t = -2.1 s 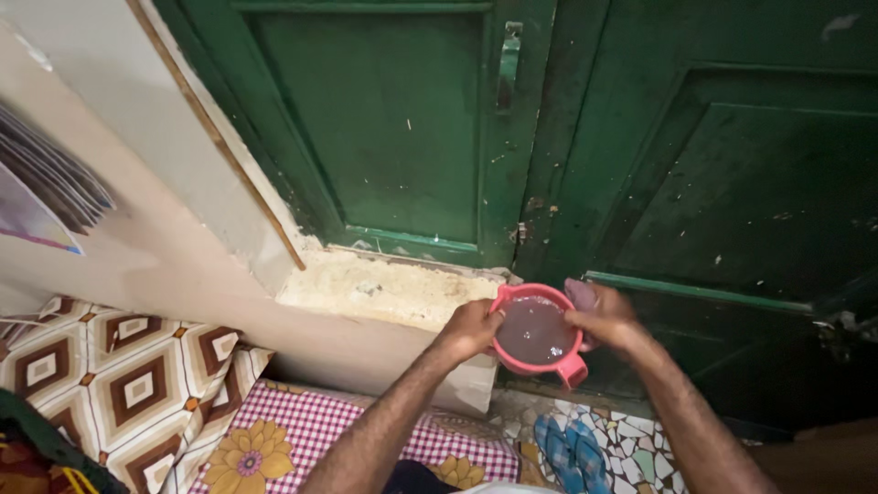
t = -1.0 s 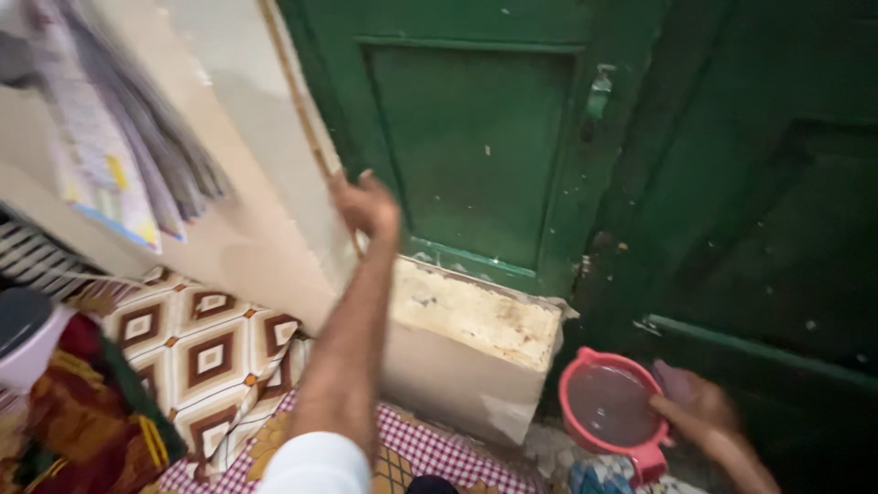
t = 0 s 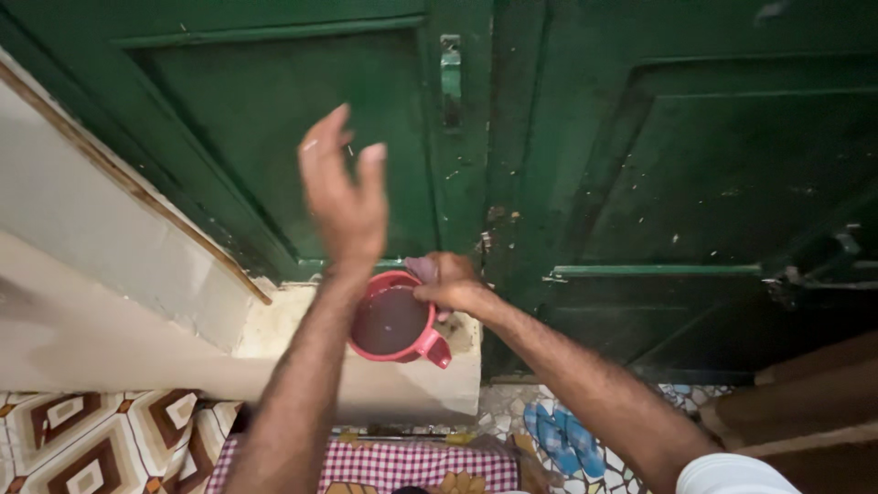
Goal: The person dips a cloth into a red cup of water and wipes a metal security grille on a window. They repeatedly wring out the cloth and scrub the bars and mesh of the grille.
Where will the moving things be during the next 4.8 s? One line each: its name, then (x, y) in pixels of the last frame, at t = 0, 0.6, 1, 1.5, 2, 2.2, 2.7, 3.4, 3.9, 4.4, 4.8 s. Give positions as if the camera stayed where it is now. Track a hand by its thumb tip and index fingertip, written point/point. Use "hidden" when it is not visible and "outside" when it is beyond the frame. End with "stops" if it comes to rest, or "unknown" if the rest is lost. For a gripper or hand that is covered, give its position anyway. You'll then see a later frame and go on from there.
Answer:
red plastic cup: (392, 320) (444, 338) (562, 385) (497, 333) (384, 311) (338, 301) (307, 282) (314, 301) stops
purple cloth: (423, 269) (476, 282) (589, 323) (538, 313) (407, 266) (361, 260) (329, 241) (402, 243) (396, 253) (411, 255) (415, 253)
green wooden window shutter: (288, 130) (290, 150) (276, 155) outside outside outside (215, 336) stops
left hand: (375, 154)/(340, 118) (443, 60)/(417, 53) (363, 174)/(358, 175) (218, 374)/(219, 364) outside outside outside (376, 260)/(348, 231) (393, 276)/(370, 252) (399, 278)/(375, 258) (400, 282)/(374, 261)
right hand: (416, 292)/(417, 268) (476, 311)/(471, 288) (592, 354)/(578, 325) (528, 324)/(524, 297) (400, 288)/(403, 279) (352, 277)/(357, 262) (318, 257)/(323, 248) (411, 257)/(402, 226) (403, 266)/(396, 235) (419, 268)/(410, 235) (420, 269)/(410, 232)

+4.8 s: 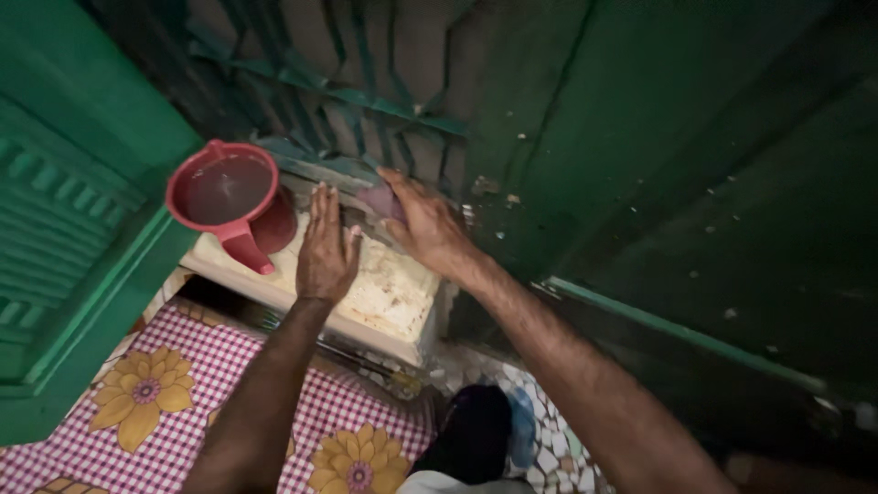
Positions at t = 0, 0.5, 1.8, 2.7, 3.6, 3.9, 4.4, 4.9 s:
purple cloth: (381, 200) (354, 188) (206, 210) (230, 194) (208, 203) (222, 200) (236, 202) (227, 200)
left hand: (359, 228)/(331, 188) (356, 230)/(328, 189) (213, 253)/(169, 198) (225, 211)/(206, 171) (201, 192)/(196, 179) (216, 213)/(215, 191) (223, 198)/(222, 190) (220, 195)/(213, 192)
right hand: (382, 224)/(383, 166) (353, 203)/(351, 167) (195, 194)/(188, 178) (218, 168)/(221, 163) (217, 198)/(227, 178) (236, 200)/(243, 189) (246, 205)/(254, 186) (238, 205)/(244, 181)

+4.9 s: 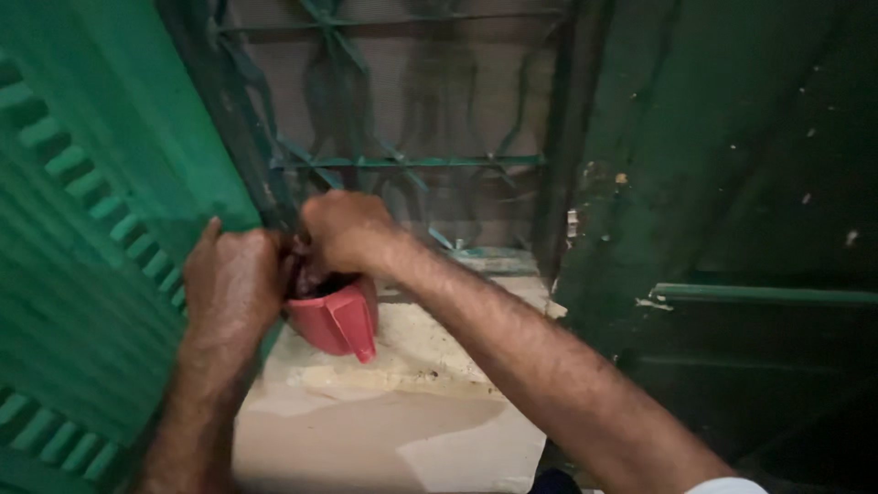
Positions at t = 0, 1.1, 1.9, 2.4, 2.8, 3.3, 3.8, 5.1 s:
purple cloth: (302, 263) (304, 179) (288, 178) (310, 216) (319, 208) (324, 198) (302, 204) (459, 230)
left hand: (296, 256)/(287, 256) (308, 218)/(285, 201) (232, 148)/(236, 110) (259, 206)/(271, 171) (289, 201)/(306, 166) (262, 195)/(264, 190) (263, 228)/(251, 174) (443, 229)/(443, 224)
right hand: (315, 265)/(315, 242) (305, 144)/(289, 129) (307, 248)/(298, 214) (344, 215)/(304, 209) (301, 244)/(291, 201) (296, 188)/(304, 175) (288, 243)/(290, 230) (444, 248)/(451, 213)

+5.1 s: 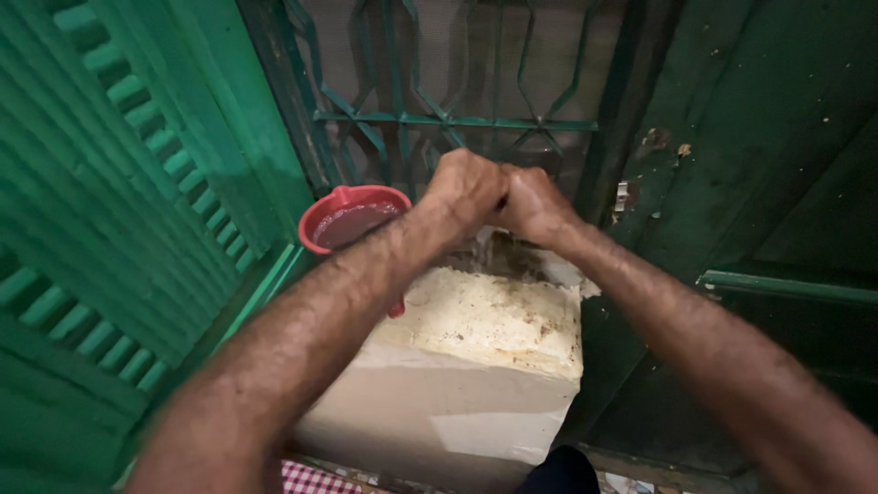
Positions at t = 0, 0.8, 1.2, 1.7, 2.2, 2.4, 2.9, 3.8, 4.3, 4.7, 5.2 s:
red plastic cup: (357, 236) (357, 236) (357, 236) (357, 236) (357, 236) (357, 236) (357, 236) (357, 236) (357, 236) (357, 236) (338, 245)
purple cloth: (497, 200) hidden hidden hidden hidden hidden (560, 206) (467, 167) (444, 182) (411, 329) (426, 246)
left hand: (480, 199)/(480, 194) (477, 193)/(474, 193) (488, 208)/(476, 190) (508, 214)/(536, 183) (543, 232)/(539, 222) (545, 219)/(540, 215) (545, 201)/(550, 191) (443, 167)/(447, 157) (416, 165)/(394, 137) (412, 257)/(359, 252) (380, 292)/(369, 253)
right hand: (480, 217)/(491, 182) (475, 216)/(493, 202) (494, 208)/(500, 186) (561, 205)/(562, 195) (562, 203)/(563, 195) (564, 222)/(564, 192) (550, 238)/(556, 208) (456, 189)/(465, 176) (436, 202)/(453, 184) (421, 334)/(407, 321) (434, 255)/(433, 238)

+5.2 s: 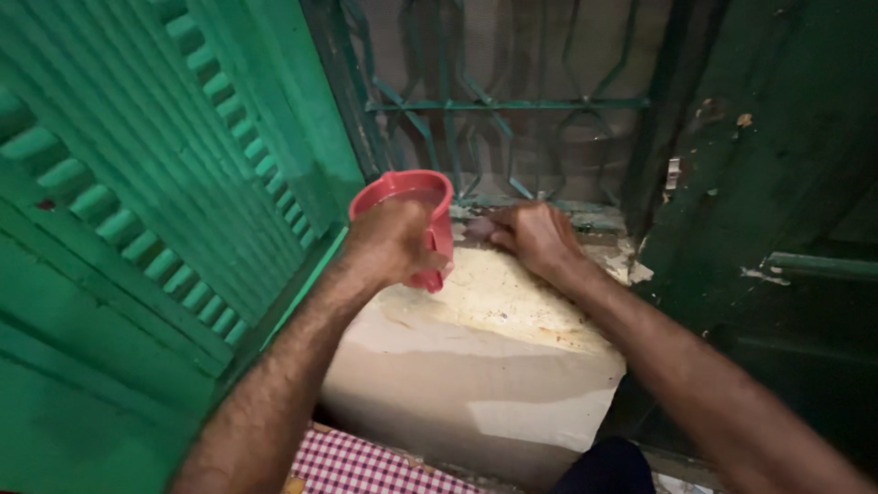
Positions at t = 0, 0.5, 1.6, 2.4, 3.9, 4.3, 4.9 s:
red plastic cup: (405, 224) (397, 201) (411, 233) (409, 225) stops
purple cloth: (481, 228) (474, 238) (410, 203) (388, 191) hidden hidden (592, 194)
left hand: (441, 271)/(430, 233) (424, 258)/(416, 216) (403, 281)/(414, 253) (383, 224)/(360, 158) (432, 164)/(431, 153) (530, 149)/(536, 131) (579, 201)/(574, 193)
right hand: (489, 237)/(488, 220) (474, 245)/(476, 232) (423, 209)/(401, 189) (384, 161)/(366, 135) (444, 154)/(438, 127) (568, 137)/(567, 115) (616, 184)/(612, 169)

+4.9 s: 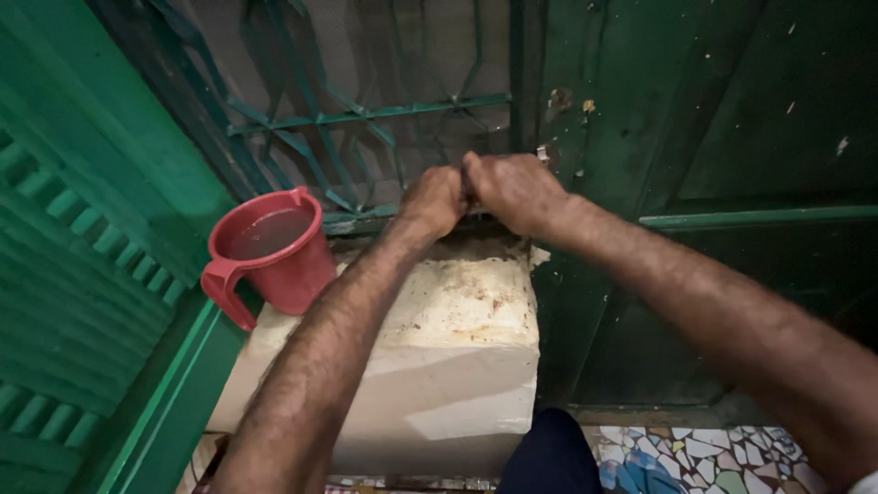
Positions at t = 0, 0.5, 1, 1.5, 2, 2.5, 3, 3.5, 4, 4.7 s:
purple cloth: (468, 192) (478, 144) (479, 157) (479, 170) (480, 182) (480, 152) (445, 152) (458, 156) (438, 214) (399, 220)
left hand: (460, 200)/(455, 193) (411, 137)/(474, 135) (465, 167)/(484, 187) (439, 168)/(458, 193) (419, 169)/(436, 181) (457, 183)/(448, 155) (413, 160)/(406, 124) (382, 222)/(384, 202) (370, 239)/(361, 212) (385, 246)/(369, 215)
right hand: (483, 180)/(477, 167) (446, 165)/(486, 114) (506, 212)/(485, 192) (483, 219)/(485, 211) (476, 225)/(476, 182) (481, 171)/(472, 117) (454, 186)/(461, 113) (473, 177)/(468, 138) (463, 217)/(444, 202) (434, 227)/(416, 212)

